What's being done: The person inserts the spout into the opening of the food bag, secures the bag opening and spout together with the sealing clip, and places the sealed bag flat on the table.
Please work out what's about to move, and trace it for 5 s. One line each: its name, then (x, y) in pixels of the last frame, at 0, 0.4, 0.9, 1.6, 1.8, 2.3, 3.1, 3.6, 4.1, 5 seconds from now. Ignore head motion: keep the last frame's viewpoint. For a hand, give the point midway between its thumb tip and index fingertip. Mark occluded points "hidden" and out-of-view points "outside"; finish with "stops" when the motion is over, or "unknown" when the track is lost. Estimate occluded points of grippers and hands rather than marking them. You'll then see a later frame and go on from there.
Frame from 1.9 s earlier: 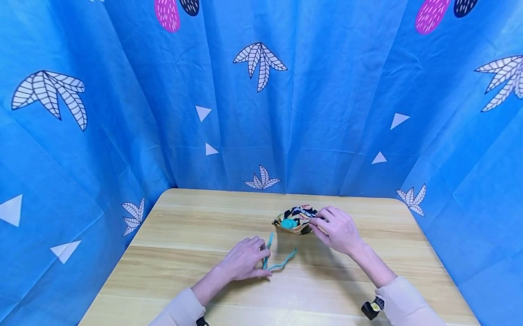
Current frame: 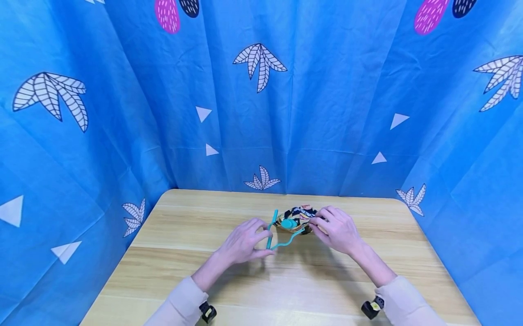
teal sealing clip: (275, 236) (276, 234) (275, 231) (276, 230) (277, 229) (278, 227) (282, 222) (284, 229) (285, 229) (279, 223)
left hand: (270, 247) (271, 244) (270, 239) (271, 236) (272, 235) (274, 233) (274, 226) (271, 229) (272, 240) (274, 233)

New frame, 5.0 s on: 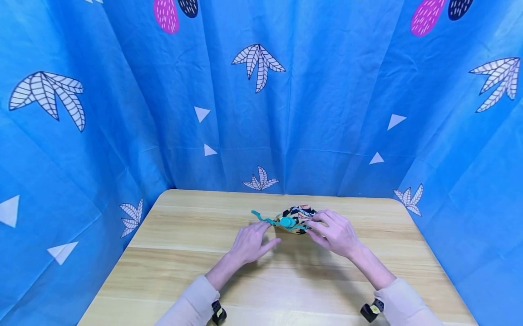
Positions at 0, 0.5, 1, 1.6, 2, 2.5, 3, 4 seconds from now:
teal sealing clip: (277, 224) (276, 221) (277, 219) (284, 219) (288, 220) (291, 222) (292, 223) (295, 224)
left hand: (272, 234) (271, 227) (272, 225) (276, 224) stops

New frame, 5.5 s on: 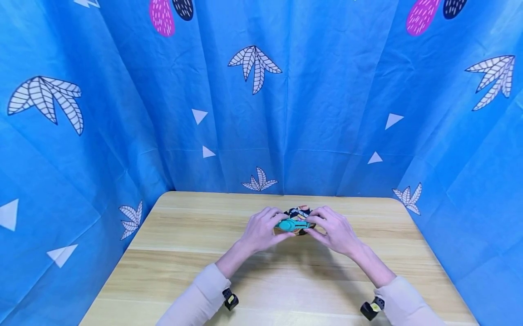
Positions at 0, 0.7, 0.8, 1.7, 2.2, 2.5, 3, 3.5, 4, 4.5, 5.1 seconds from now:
left hand: (288, 228) (288, 228) (288, 227) (288, 228) (288, 228) (288, 229) (287, 229) (286, 229) (286, 229) (281, 229) (278, 225)
right hand: (302, 227) (303, 227) (303, 228) (301, 228) (301, 229) (301, 230) (304, 229) (314, 228) (321, 228) (321, 227) (319, 224)

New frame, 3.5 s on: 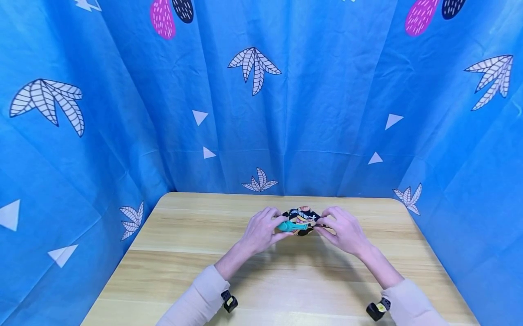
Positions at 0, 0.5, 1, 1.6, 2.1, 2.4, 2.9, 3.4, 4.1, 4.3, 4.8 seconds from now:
teal sealing clip: (293, 227) (293, 227) (292, 226) (288, 222) (285, 218) (284, 216) (282, 216) (280, 221) (277, 220) (277, 220) (277, 215)
gold and black snack bag: (301, 220) (302, 220) (302, 220) (300, 223) (298, 228) (297, 232) (295, 240) (295, 248) (294, 249) (294, 248) (294, 245)
teal capped spout: (285, 226) (284, 227) (283, 226) (280, 221) (278, 217) (276, 215) (274, 213) (273, 217) (270, 217) (271, 216) (272, 211)
left hand: (286, 229) (286, 229) (281, 229) (278, 225) (275, 222) (274, 221) (272, 222) (270, 228) (267, 229) (267, 227) (268, 222)

